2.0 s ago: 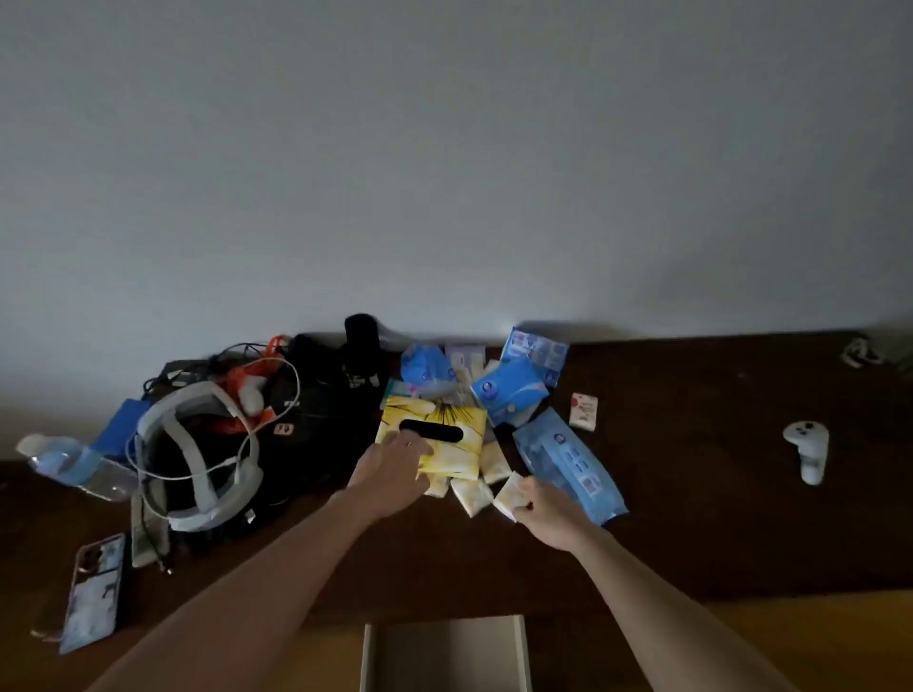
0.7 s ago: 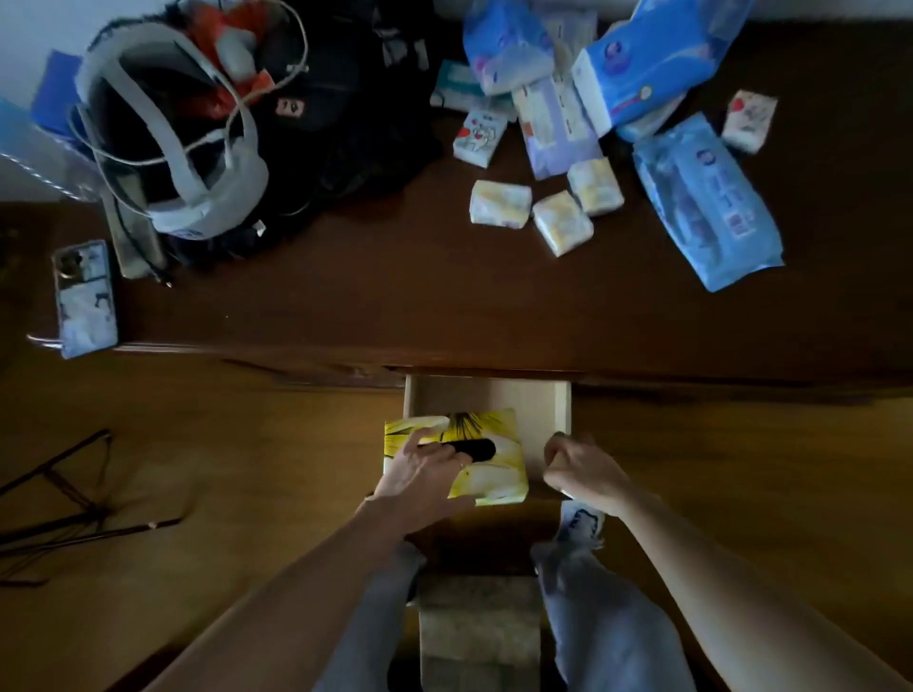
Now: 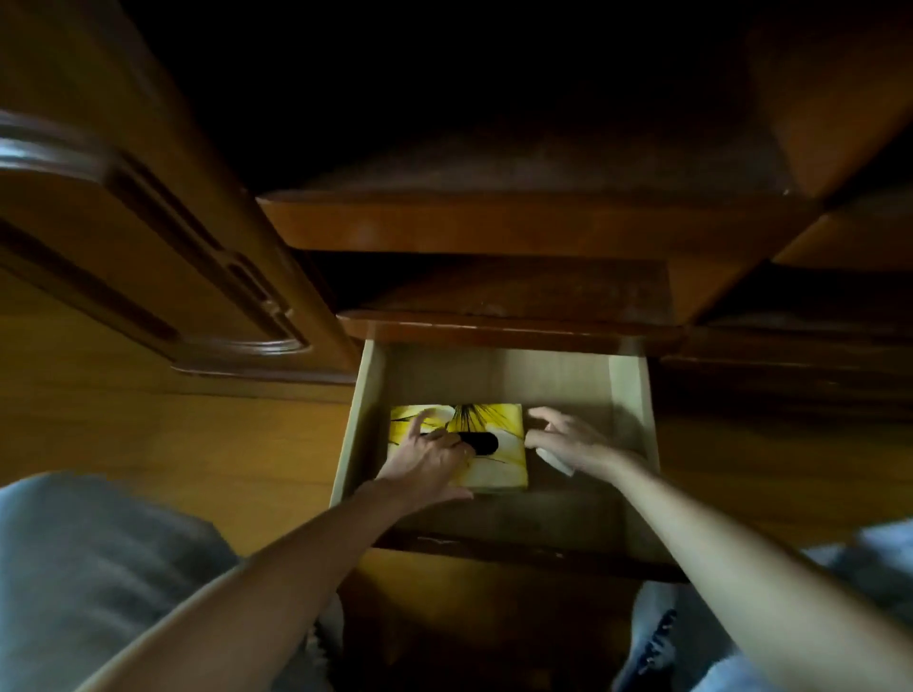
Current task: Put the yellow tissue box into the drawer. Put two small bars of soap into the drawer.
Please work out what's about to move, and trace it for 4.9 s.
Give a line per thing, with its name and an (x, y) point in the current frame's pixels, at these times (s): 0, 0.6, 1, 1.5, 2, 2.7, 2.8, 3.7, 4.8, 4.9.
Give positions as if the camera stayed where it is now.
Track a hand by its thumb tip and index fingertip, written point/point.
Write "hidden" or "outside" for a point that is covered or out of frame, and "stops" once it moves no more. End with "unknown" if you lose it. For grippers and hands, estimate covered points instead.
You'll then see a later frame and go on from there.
yellow tissue box: (458, 447) (446, 480) (425, 491) stops
small white and yellow packet: (555, 459) (526, 487) (509, 492) (475, 424) (395, 427) (389, 441) stops
small white and yellow packet: outside outside outside outside outside outside outside outside (347, 401) (329, 420)
small white and yellow packet: outside outside outside outside outside outside outside outside (435, 397) (449, 417)
left hand: (474, 483)/(476, 437) (410, 453)/(379, 384) (391, 478)/(339, 399) (382, 482)/(348, 460) (378, 478)/(335, 405) (402, 266)/(416, 206) (415, 47)/outside outside (343, 382)/(345, 375) (328, 399)/(326, 400)
right hand: (521, 435)/(526, 412) (497, 464)/(505, 424) (474, 474)/(465, 442) (486, 422)/(481, 411) (425, 418)/(408, 413) (542, 302)/(515, 302) (626, 173)/(584, 173) outside (434, 386)/(438, 383) (448, 413)/(463, 400)

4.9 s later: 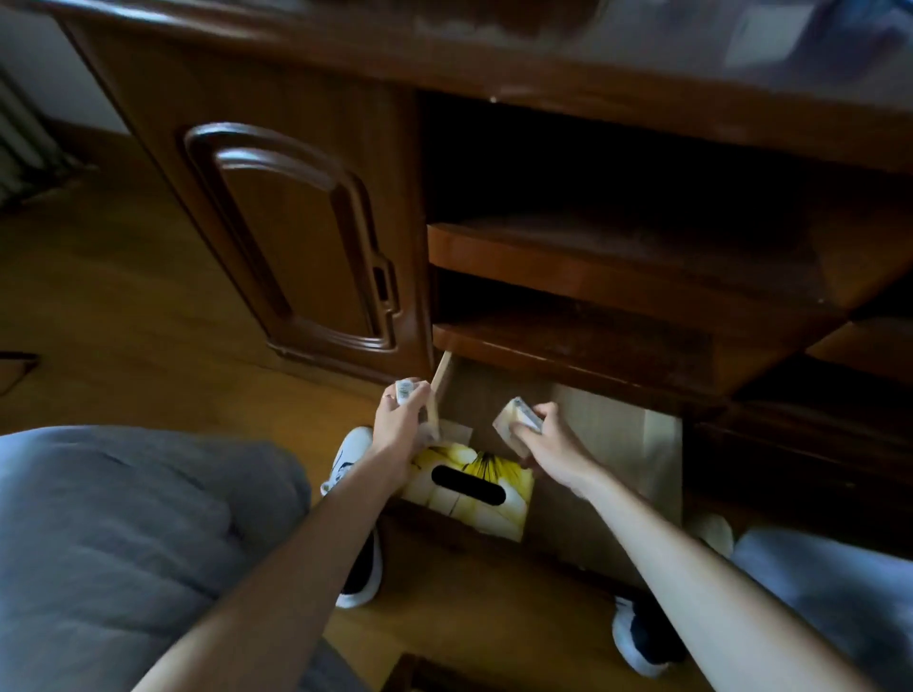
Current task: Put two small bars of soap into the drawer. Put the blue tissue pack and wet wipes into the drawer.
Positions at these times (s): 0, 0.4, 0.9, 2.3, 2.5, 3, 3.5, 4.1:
small white and yellow packet: (418, 404) (389, 423) (404, 422) (452, 429) stops
small white and yellow packet: (515, 424) (458, 427) (452, 429) hidden hidden hidden hidden hidden
left hand: (427, 384)/(422, 386) (402, 410)/(395, 405) (420, 410)/(407, 397) (401, 446)/(413, 410) (418, 434)/(420, 415) (657, 72)/(688, 21) outside outside
right hand: (514, 420)/(526, 415) (468, 422)/(471, 424) (474, 413)/(480, 409) (489, 441)/(497, 435) (511, 439)/(525, 421) (809, 156)/(770, 151) outside outside

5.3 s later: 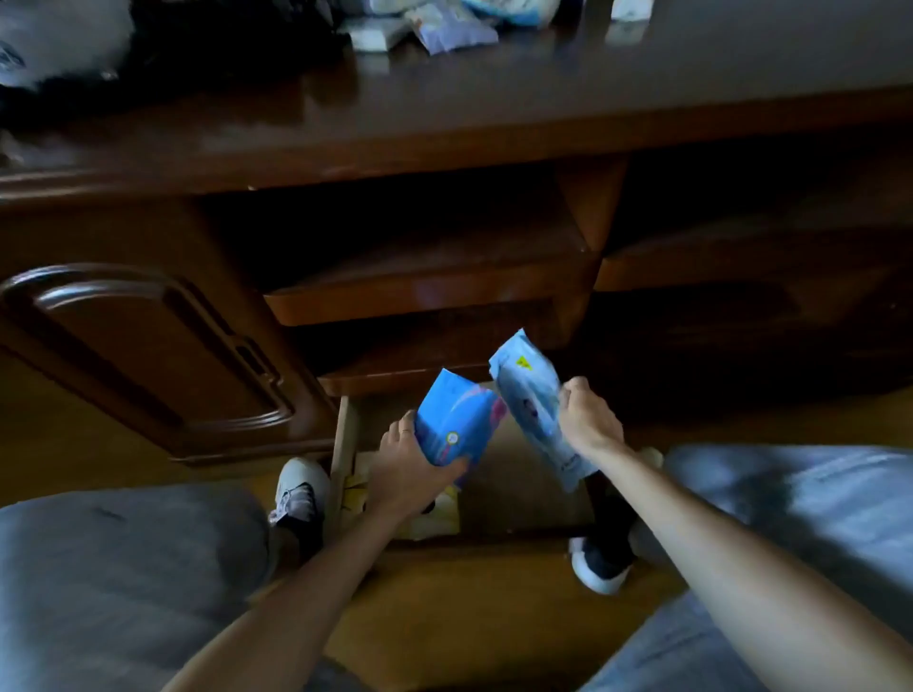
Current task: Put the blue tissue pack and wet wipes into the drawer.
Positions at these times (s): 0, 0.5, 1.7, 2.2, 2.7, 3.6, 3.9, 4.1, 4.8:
blue tissue pack: (456, 419) (507, 472) (475, 484) stops
light blue wet wipes pack: (539, 408) (574, 414) (470, 446) (498, 417) (484, 425) (498, 441) (494, 438) (492, 435) (492, 430)
left hand: (468, 456)/(417, 408) (532, 501)/(494, 449) (424, 418)/(423, 423) (420, 435)/(409, 426) (429, 498)/(430, 463) (428, 492)/(428, 462) (429, 491)/(428, 463) (435, 460)/(432, 440) (424, 57)/(431, 41)
right hand: (566, 392)/(565, 397) (607, 408)/(606, 413) (499, 412)/(514, 402) (517, 428)/(526, 421) (509, 436)/(538, 408) (498, 461)/(484, 443) (502, 456)/(494, 418) (525, 426)/(506, 409) (560, 74)/(546, 63)

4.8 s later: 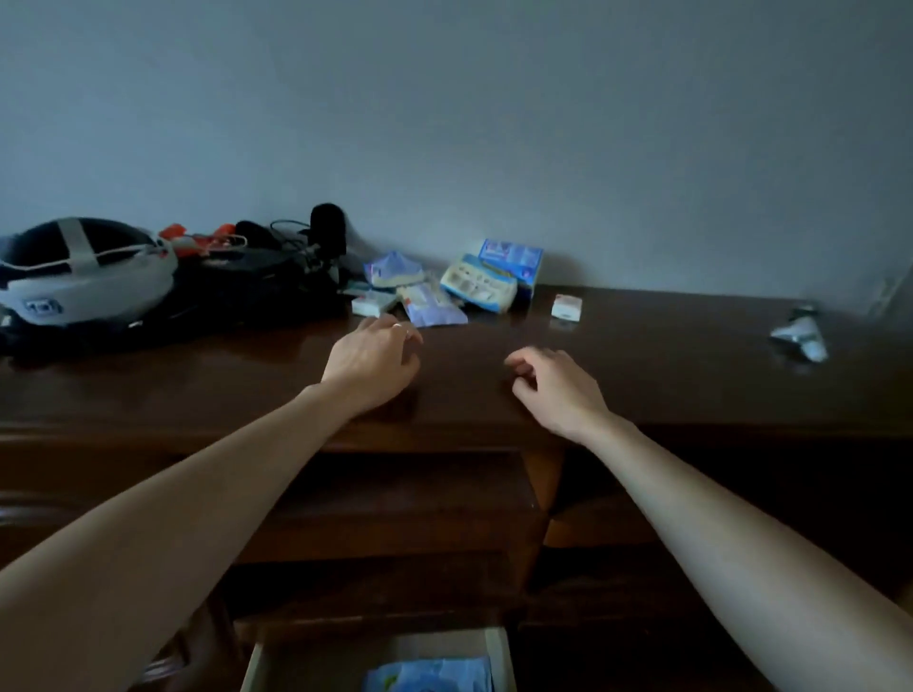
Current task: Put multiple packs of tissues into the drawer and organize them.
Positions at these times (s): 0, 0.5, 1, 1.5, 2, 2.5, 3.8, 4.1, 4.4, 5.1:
blue tissue pack with pink flower: (511, 264) (511, 264) (514, 264) (550, 268) (475, 324) (402, 347) outside outside outside outside
lavender and cream wipes pack: (431, 304) (440, 299) (421, 297) (427, 339) (359, 384) (302, 414) outside outside outside outside
cream and blue tissue pack: (479, 284) (479, 284) (479, 284) (497, 332) (434, 362) (346, 366) outside outside outside outside
left hand: (410, 355)/(418, 341) (467, 304)/(461, 278) (472, 309)/(465, 285) (431, 360)/(420, 333) (291, 391)/(306, 379) (283, 434)/(297, 403) outside outside outside outside
right hand: (515, 379)/(504, 367) (500, 263)/(516, 259) (497, 275)/(539, 275) (526, 295)/(586, 282) (465, 371)/(544, 322) (395, 393)/(454, 339) outside/(480, 641) outside outside outside

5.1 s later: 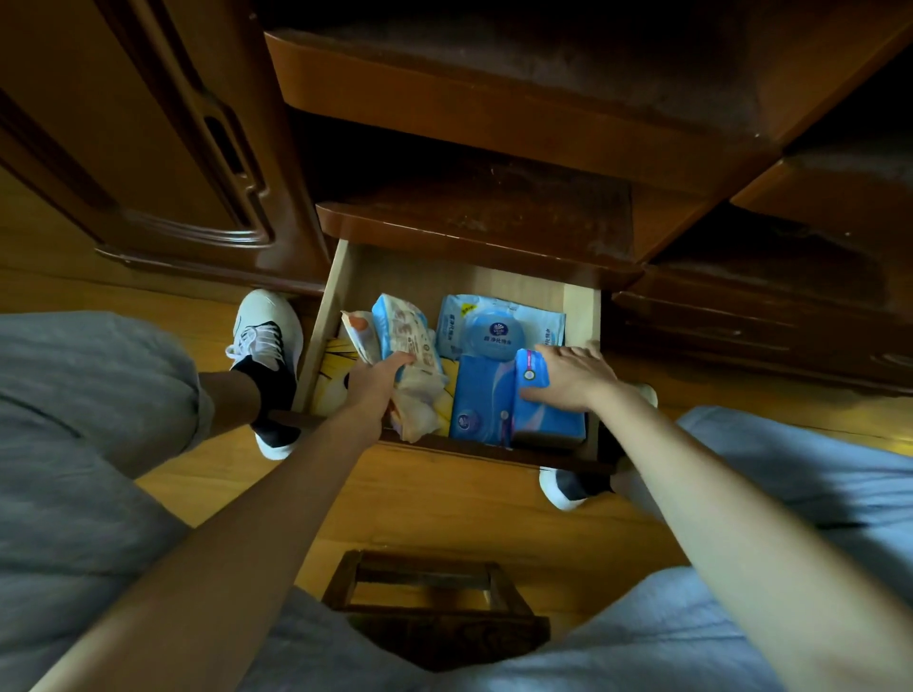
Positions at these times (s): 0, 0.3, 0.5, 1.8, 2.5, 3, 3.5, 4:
blue tissue pack with pink flower: (549, 398) (548, 410) (547, 412) (542, 414) (541, 424) stops
lavender and cream wipes pack: (382, 374) (385, 373) (384, 374) (388, 375) (465, 392) (457, 418) (519, 352) (515, 322)
cream and blue tissue pack: (408, 347) (412, 347) (413, 348) (417, 346) (487, 341) (452, 356) (435, 338) (397, 355)
left hand: (413, 357)/(399, 358) (415, 358)/(403, 360) (415, 359)/(405, 360) (419, 360)/(405, 367) (479, 335)/(448, 342) (455, 334)/(442, 344) (450, 340)/(441, 337) (410, 344)/(397, 358)
right hand: (516, 392)/(536, 361) (551, 431)/(543, 366) (536, 399)/(540, 356) (526, 444)/(523, 371) (466, 376)/(486, 345) (459, 436)/(471, 342) (535, 344)/(529, 321) (548, 313)/(561, 298)

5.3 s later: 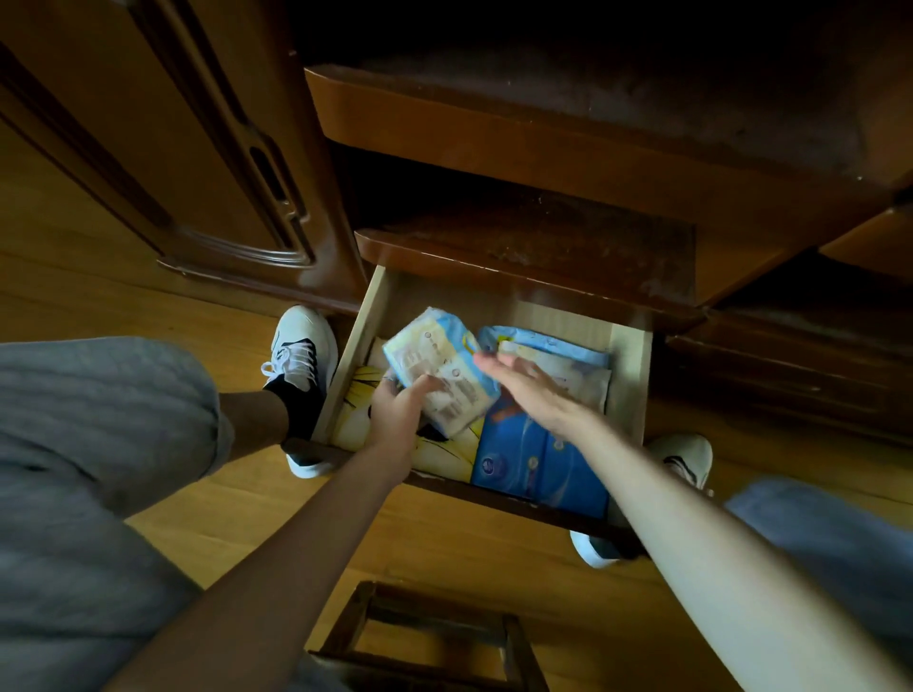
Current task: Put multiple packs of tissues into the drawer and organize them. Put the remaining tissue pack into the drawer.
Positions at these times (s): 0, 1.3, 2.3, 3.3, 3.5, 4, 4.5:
cream and blue tissue pack: (441, 370) (441, 313) (434, 316) stops
left hand: (435, 383)/(429, 370) (362, 380)/(352, 362) (365, 381)/(352, 371) outside outside outside unknown
right hand: (470, 358)/(470, 362) (460, 313)/(500, 308) (480, 340)/(494, 315) outside outside outside outside

